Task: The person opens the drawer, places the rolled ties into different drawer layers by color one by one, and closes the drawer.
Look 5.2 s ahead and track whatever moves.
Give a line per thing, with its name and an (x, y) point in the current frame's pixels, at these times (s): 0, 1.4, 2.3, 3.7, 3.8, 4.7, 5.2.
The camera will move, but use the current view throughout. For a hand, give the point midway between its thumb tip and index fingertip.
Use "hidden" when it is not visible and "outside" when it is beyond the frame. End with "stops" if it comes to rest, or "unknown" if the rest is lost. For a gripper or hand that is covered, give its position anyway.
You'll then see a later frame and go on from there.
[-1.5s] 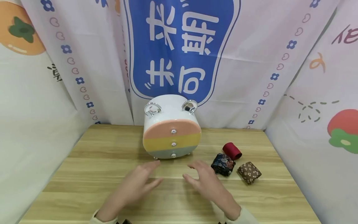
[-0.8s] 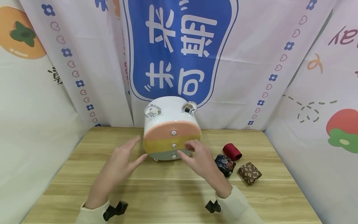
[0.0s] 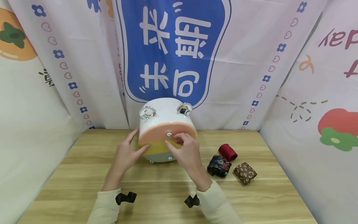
peach-pink drawer: (168, 132) (168, 132) (168, 136) (169, 143) (170, 144) (170, 149) (170, 151)
right hand: (165, 141) (164, 138) (165, 142) (167, 149) (167, 150) (169, 156) (168, 158)

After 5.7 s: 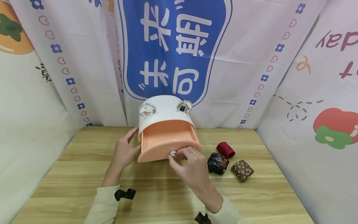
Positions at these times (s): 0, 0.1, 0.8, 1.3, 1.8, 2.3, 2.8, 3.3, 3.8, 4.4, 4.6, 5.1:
right hand: (169, 157) (169, 157) (169, 161) (172, 162) (184, 163) (198, 167) (214, 167) (223, 160) (226, 155) (224, 152) (224, 155) (222, 155)

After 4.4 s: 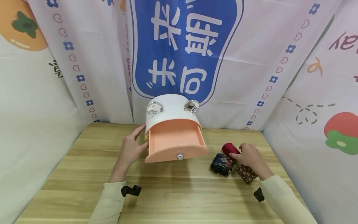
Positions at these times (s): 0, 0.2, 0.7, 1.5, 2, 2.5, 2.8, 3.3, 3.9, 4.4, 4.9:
rolled red tie: (230, 150) (231, 150) (230, 150) (231, 146) (233, 139) (232, 133) (228, 129) (223, 123) (212, 121) (198, 124) (188, 130)
right hand: (230, 153) (229, 155) (228, 156) (229, 151) (231, 144) (230, 137) (227, 133) (222, 126) (210, 124) (196, 127) (186, 131)

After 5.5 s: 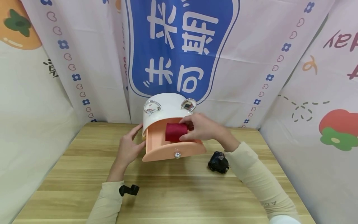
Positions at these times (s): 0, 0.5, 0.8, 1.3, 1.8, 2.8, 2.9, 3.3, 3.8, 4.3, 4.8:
right hand: (175, 133) (171, 136) (172, 136) (177, 131) (183, 129) (177, 160) (177, 160) (173, 163) (172, 159) (172, 157) (171, 153)

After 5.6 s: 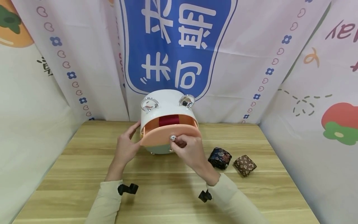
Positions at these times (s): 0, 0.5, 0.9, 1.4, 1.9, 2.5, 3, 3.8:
peach-pink drawer: (171, 135) (170, 130) (170, 128) (170, 126) stops
right hand: (168, 143) (166, 138) (167, 136) (166, 133) (166, 131) (167, 132) (166, 136) (165, 143)

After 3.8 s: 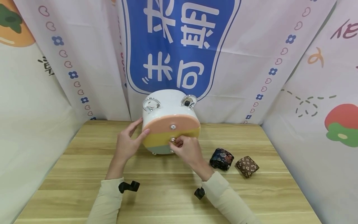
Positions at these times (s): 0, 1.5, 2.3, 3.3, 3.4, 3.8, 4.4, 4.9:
yellow drawer: (171, 138) (171, 141) (173, 147) (174, 153) (174, 154) (175, 155) (176, 160) (176, 162)
right hand: (167, 144) (168, 146) (169, 152) (171, 159) (171, 160) (172, 161) (172, 164) (172, 168)

